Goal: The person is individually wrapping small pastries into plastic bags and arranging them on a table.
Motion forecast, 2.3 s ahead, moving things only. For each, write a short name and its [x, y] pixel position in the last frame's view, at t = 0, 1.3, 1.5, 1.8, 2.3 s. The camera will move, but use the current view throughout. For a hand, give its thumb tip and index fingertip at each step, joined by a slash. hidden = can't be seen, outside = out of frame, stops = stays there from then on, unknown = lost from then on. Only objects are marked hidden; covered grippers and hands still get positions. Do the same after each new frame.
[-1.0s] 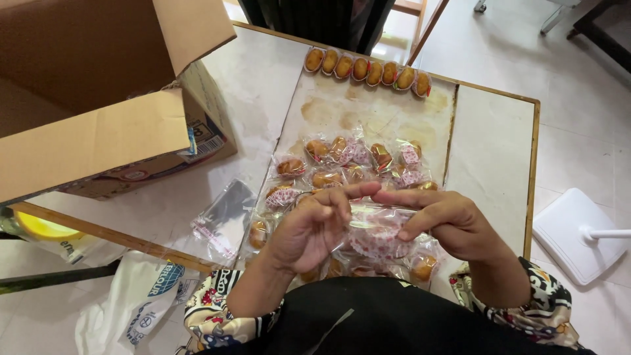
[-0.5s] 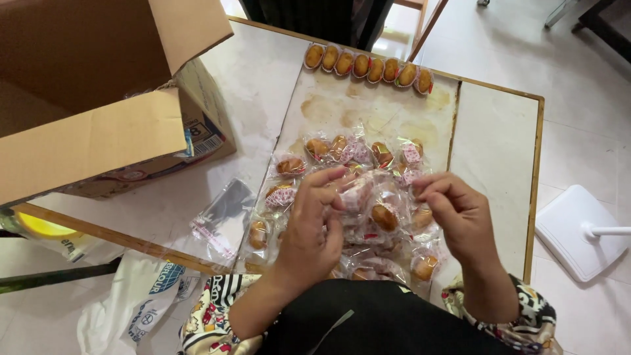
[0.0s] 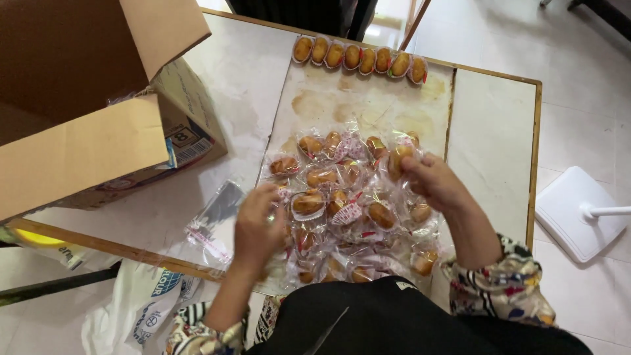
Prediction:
oval pastry in paper cup: [418, 70] [416, 56] [416, 65] [420, 92] [350, 202]
clear plastic bag: [217, 225] [228, 201] [224, 189] [252, 157] [328, 188]
left hand: [278, 207]/[280, 203] [206, 204]/[206, 184] [194, 189]/[194, 188] [271, 180]/[251, 172] [325, 181]/[305, 177]
right hand: [401, 159]/[405, 165] [406, 70]/[427, 53] [412, 85]/[422, 72] [415, 111]/[428, 93] [353, 219]/[358, 198]

